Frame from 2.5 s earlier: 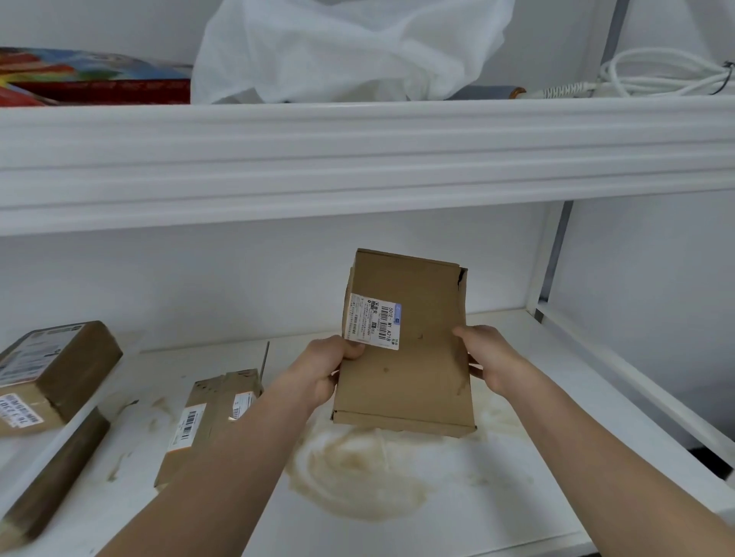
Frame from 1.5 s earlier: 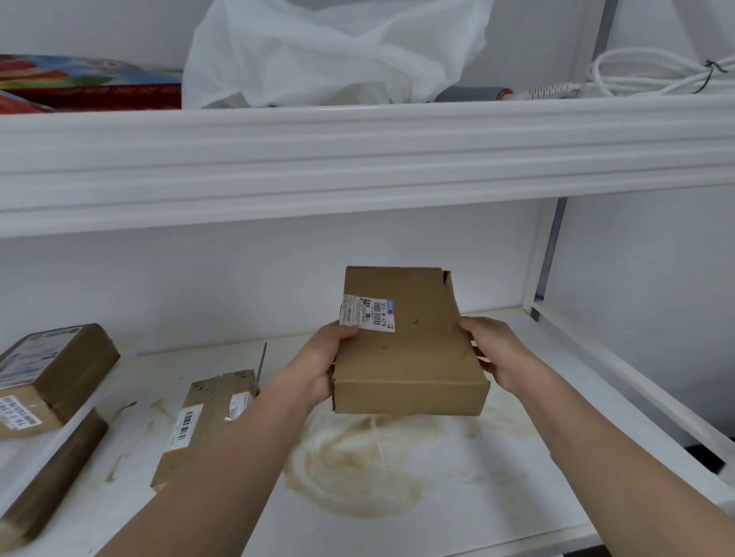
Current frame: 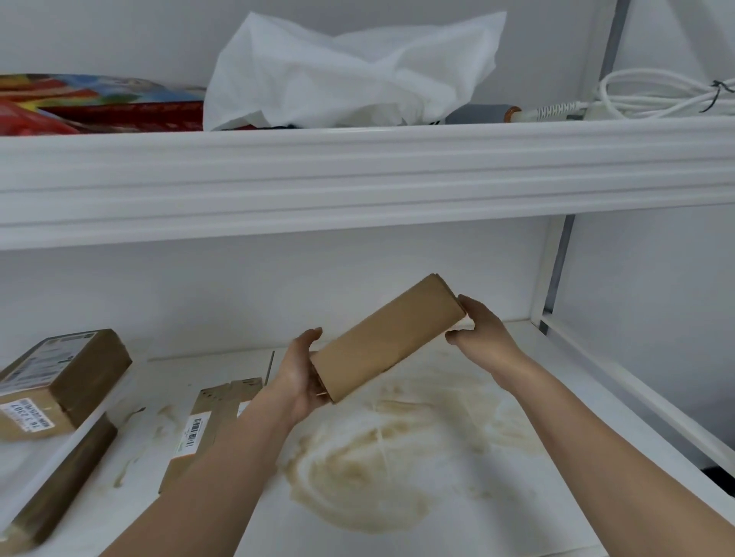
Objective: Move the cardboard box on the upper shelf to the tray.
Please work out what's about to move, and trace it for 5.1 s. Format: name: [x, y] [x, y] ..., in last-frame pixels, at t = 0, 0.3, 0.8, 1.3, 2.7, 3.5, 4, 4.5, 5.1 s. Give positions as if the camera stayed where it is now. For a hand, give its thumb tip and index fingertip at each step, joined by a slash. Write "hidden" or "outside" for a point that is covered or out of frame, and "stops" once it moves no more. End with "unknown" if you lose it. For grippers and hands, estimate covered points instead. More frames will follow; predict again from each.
flat wide cardboard box: [387, 338] [391, 321] [387, 320] [407, 343] [332, 319] [250, 330] [84, 333] outside outside
left hand: [323, 332]/[339, 352] [311, 321]/[334, 336] [312, 305]/[333, 313] [350, 316]/[353, 296] [284, 293]/[286, 307] [180, 332]/[180, 351] [38, 352]/[44, 363] outside outside
right hand: [450, 332]/[445, 299] [456, 335]/[446, 300] [447, 326]/[450, 313] [463, 323]/[457, 328] [376, 345]/[388, 301] [320, 320]/[319, 328] [176, 305]/[213, 311] outside/[56, 314] outside

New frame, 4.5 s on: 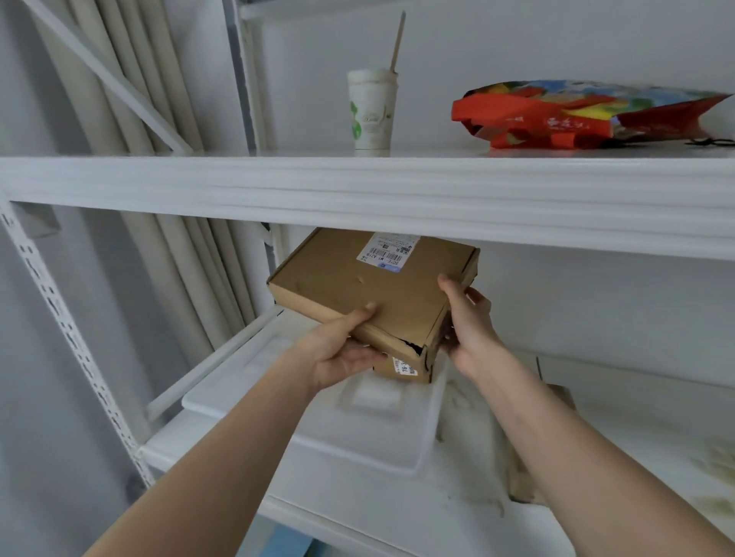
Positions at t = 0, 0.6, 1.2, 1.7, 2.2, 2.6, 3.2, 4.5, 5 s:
flat wide cardboard box: [373, 287] [302, 273] [298, 294] [320, 314] [326, 312] [325, 315] [323, 318] stops
left hand: [381, 312]/[378, 322] [320, 294]/[312, 301] [317, 306]/[309, 314] [337, 321]/[332, 329] [344, 322]/[339, 332] [342, 315]/[330, 336] [340, 336]/[333, 338] unknown
right hand: [436, 276]/[452, 287] [397, 293]/[392, 297] [385, 323]/[399, 306] [371, 329]/[414, 308] [383, 321]/[421, 306] [377, 321]/[415, 317] [374, 326]/[421, 310] [390, 312]/[427, 312] [433, 312]/[461, 307]

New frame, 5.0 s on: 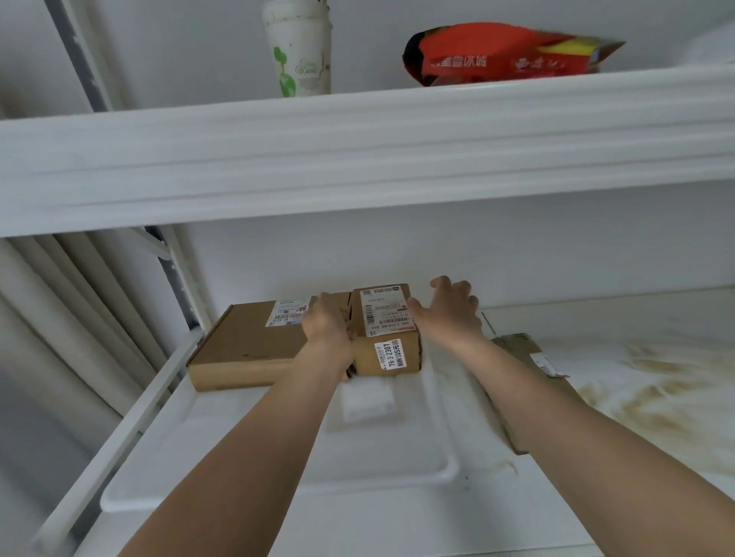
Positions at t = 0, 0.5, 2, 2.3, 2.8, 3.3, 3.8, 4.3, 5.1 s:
small taped cardboard box with orange-edged label: [534, 381] [534, 381] [545, 388] [553, 383] [564, 316] [580, 331] [581, 318] [584, 311] [597, 311]
left hand: [327, 301]/[335, 309] [435, 279]/[459, 279] [525, 377]/[529, 387] [537, 372]/[529, 382] [558, 314]/[557, 319] [544, 308]/[538, 327] [561, 294]/[560, 317] [567, 286]/[558, 307] [570, 290]/[545, 317]
right hand: [411, 295]/[434, 283] [506, 294]/[518, 282] [548, 374]/[546, 381] [552, 366]/[551, 377] [566, 294]/[557, 290] [591, 280]/[575, 305] [587, 312]/[570, 282] [593, 321]/[576, 266] [611, 294]/[584, 294]

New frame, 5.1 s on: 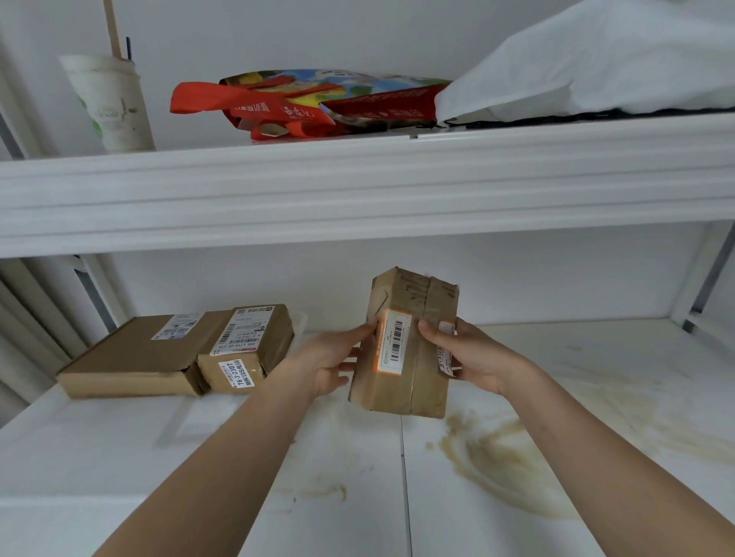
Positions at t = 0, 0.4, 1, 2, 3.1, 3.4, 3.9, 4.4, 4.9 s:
small taped cardboard box with orange-edged label: [405, 342] [404, 348] [417, 354] [416, 352] [401, 353] [398, 361] [390, 346] [362, 325] [288, 290]
left hand: [383, 320]/[375, 344] [386, 331]/[382, 342] [397, 333]/[392, 345] [390, 342]/[396, 363] [360, 365]/[358, 352] [353, 347]/[359, 360] [350, 303]/[361, 354] [328, 293]/[344, 317] [246, 292]/[266, 283]
right hand: [415, 326]/[412, 324] [419, 325]/[430, 329] [413, 324]/[431, 328] [443, 337]/[427, 365] [420, 363]/[416, 357] [419, 380]/[420, 345] [422, 384]/[416, 319] [408, 340]/[392, 286] [355, 280]/[351, 278]

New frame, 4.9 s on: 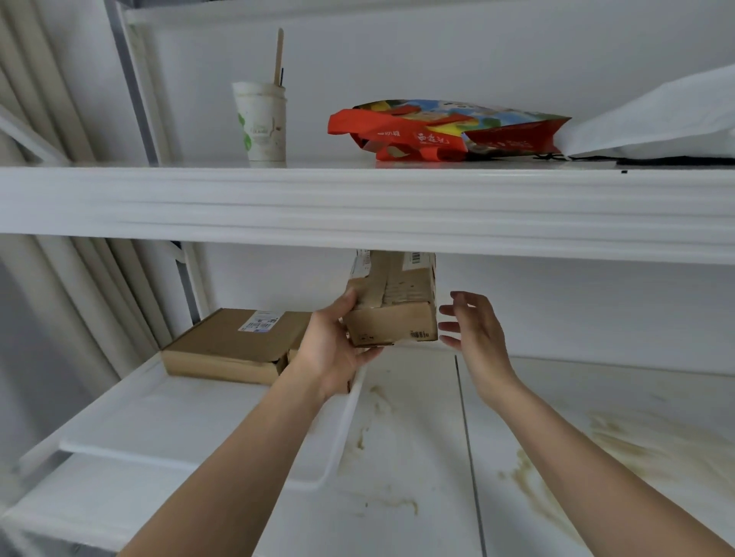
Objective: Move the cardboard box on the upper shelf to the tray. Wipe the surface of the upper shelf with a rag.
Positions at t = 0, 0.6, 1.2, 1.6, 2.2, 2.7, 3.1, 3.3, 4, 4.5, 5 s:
small taped cardboard box with orange-edged label: [393, 299] [305, 290] [219, 324] [210, 374] [211, 396] [213, 402] [211, 405] [209, 404] [154, 399] [154, 399] hidden
left hand: [357, 296]/[372, 290] [260, 336]/[244, 302] [128, 360]/[138, 352] [85, 368]/[74, 371] [100, 389]/[108, 401] [108, 393]/[107, 406] [94, 400]/[97, 410] [72, 403]/[65, 414] [235, 344]/[229, 334] [498, 367]/[516, 362] [701, 453]/[730, 453]
right hand: [457, 297]/[451, 295] [294, 298]/[305, 302] [202, 318]/[205, 327] [197, 344]/[195, 358] [192, 367]/[210, 371] [202, 371]/[213, 373] [207, 369]/[216, 369] [211, 368]/[222, 367] [322, 358]/[314, 345] [579, 386]/[569, 375] outside

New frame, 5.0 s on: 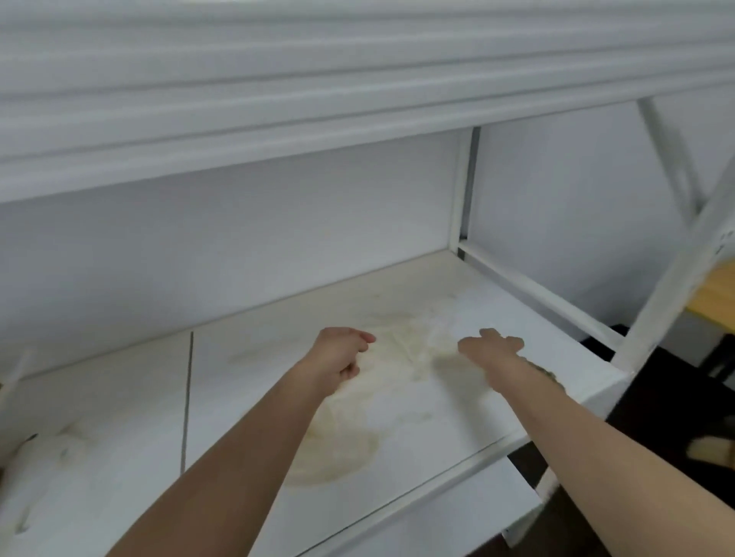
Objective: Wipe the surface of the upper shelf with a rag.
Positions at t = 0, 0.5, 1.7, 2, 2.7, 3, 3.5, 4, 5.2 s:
brown rag: [544, 374] [458, 357] [446, 330] [449, 344] [477, 376] [518, 366] [518, 373] [508, 340] [462, 287]
left hand: [360, 352]/[374, 344] [390, 346]/[390, 342] [458, 310]/[462, 321] [450, 310]/[460, 321] [461, 322]/[460, 328] [488, 319]/[475, 326] [484, 354]/[489, 339] [507, 340]/[504, 339] [460, 286]/[457, 275]
right hand: [472, 348]/[482, 339] [465, 341]/[460, 334] [482, 259]/[468, 249] [479, 269]/[468, 263] [501, 331]/[496, 345] [534, 316]/[533, 305] [511, 352]/[506, 327] [492, 341]/[492, 303] [449, 295]/[447, 262]

